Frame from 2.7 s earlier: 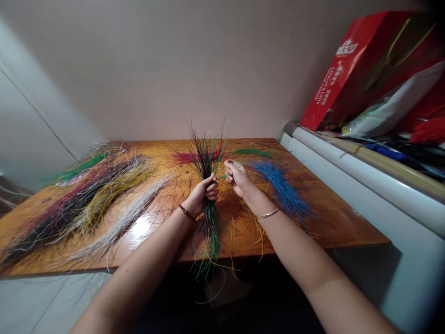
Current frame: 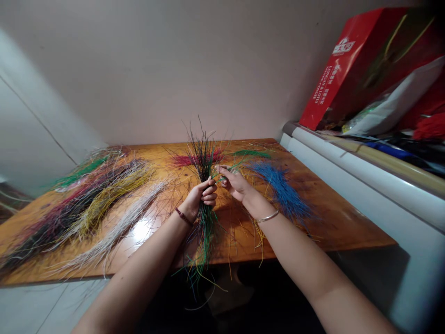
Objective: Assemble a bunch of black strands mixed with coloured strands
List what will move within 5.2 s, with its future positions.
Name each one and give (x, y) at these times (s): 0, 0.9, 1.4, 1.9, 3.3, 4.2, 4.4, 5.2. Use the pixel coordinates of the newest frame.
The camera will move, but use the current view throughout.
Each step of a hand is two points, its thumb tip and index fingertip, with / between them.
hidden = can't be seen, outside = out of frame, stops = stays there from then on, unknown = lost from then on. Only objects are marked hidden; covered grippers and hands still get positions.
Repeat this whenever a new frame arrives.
right hand: (217, 168)/(218, 169) (217, 171)/(215, 168) (215, 175)/(213, 169) (215, 175)/(212, 170) (220, 168)/(225, 179) (225, 161)/(232, 175) stops

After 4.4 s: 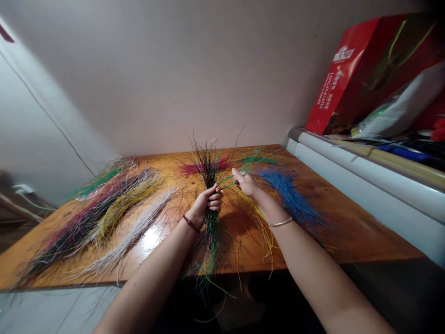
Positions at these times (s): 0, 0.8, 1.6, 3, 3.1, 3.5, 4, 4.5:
small bunch of green strands: (233, 176) (233, 176) (231, 176) (234, 177) (234, 179) (233, 179) (238, 178) (257, 165)
left hand: (216, 185)/(216, 191) (215, 185)/(214, 190) (214, 185)/(211, 191) (215, 186)/(212, 191) (215, 186)/(212, 191) (214, 185)/(211, 191) (217, 185)/(216, 191) (206, 181)/(203, 188)
right hand: (231, 168)/(237, 182) (233, 169)/(235, 182) (234, 167)/(228, 174) (232, 171)/(233, 172) (234, 171)/(235, 172) (234, 170)/(235, 171) (251, 156)/(249, 175) (279, 141)/(273, 162)

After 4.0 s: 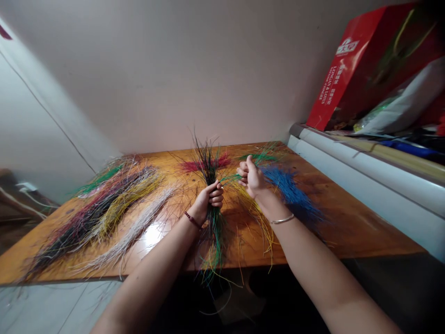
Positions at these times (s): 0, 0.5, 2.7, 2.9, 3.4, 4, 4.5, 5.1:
bunch of black and coloured strands: (213, 198) (206, 194) (203, 194) (206, 194) (208, 196) (209, 196) (208, 195) (143, 172)
small bunch of green strands: (238, 174) (257, 161) hidden hidden hidden hidden hidden hidden
thin black strand: hidden hidden hidden hidden hidden (217, 179) (217, 171) (345, 173)
left hand: (217, 181)/(216, 188) (206, 178)/(204, 185) (205, 179)/(203, 186) (208, 180)/(205, 186) (212, 180)/(210, 188) (214, 181)/(213, 188) (213, 180)/(212, 188) (142, 158)/(140, 173)
right hand: (252, 153)/(250, 171) (280, 137)/(273, 158) unknown

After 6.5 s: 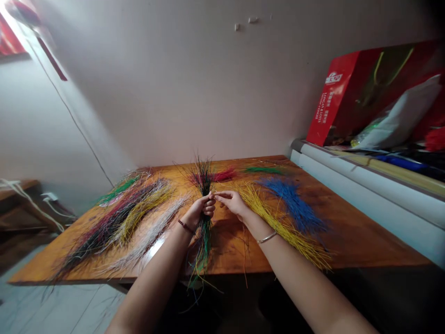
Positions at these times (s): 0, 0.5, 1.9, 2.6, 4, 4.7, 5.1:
bunch of black and coloured strands: (206, 206) (205, 206) (203, 205) (203, 205) (168, 196) (200, 205) (202, 205)
left hand: (212, 193)/(209, 199) (211, 194)/(207, 199) (208, 192)/(204, 198) (208, 193)/(204, 198) (162, 183)/(162, 192) (206, 192)/(204, 197) (208, 192)/(205, 199)
right hand: (215, 196)/(213, 194) (227, 185)/(226, 187) (221, 192)/(220, 192) (224, 186)/(223, 191) (222, 198)/(227, 203) (232, 183)/(231, 184) (232, 182)/(232, 184)

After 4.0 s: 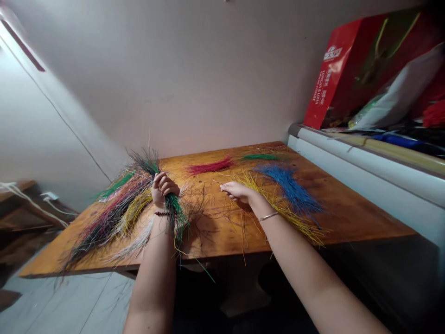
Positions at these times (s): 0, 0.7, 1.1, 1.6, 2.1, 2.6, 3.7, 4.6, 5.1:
bunch of black and coloured strands: (164, 188) (197, 195) (199, 195) (196, 193) (196, 193) (196, 193) (193, 192) (177, 190) (145, 194)
thin black strand: hidden (220, 179) (222, 177) (227, 173) (225, 177) (227, 175) (234, 172) (264, 161) (190, 202)
left hand: (157, 175)/(158, 184) (203, 182)/(200, 188) (204, 182)/(202, 189) (202, 181)/(202, 185) (201, 181)/(201, 185) (200, 180)/(200, 184) (194, 178)/(194, 182) (176, 176)/(175, 182) (131, 186)/(137, 189)
right hand: (218, 187)/(223, 192) (228, 172)/(227, 173) (227, 171)/(228, 173) (236, 168)/(236, 168) (230, 172)/(231, 176) (232, 169)/(234, 171) (241, 167)/(244, 173) (269, 150)/(270, 154) (189, 188)/(195, 191)

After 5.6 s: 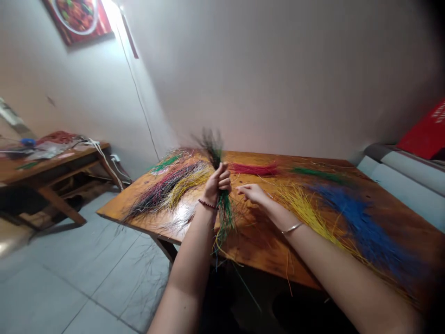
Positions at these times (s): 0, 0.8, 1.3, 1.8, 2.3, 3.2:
bunch of black and coloured strands: (221, 180) (245, 196) (247, 195) (247, 194) (241, 188) (221, 179)
thin black strand: hidden (257, 186) (259, 185) (263, 183) (271, 181) (274, 183)
left hand: (221, 165)/(224, 172) (261, 187)/(253, 192) (260, 187)/(253, 193) (261, 187)/(253, 192) (248, 175)/(240, 184) (217, 164)/(219, 172)
right hand: (237, 189)/(236, 193) (260, 187)/(257, 185) (262, 184)/(258, 184) (266, 181)/(262, 183) (293, 177)/(288, 179) (295, 179)/(292, 180)

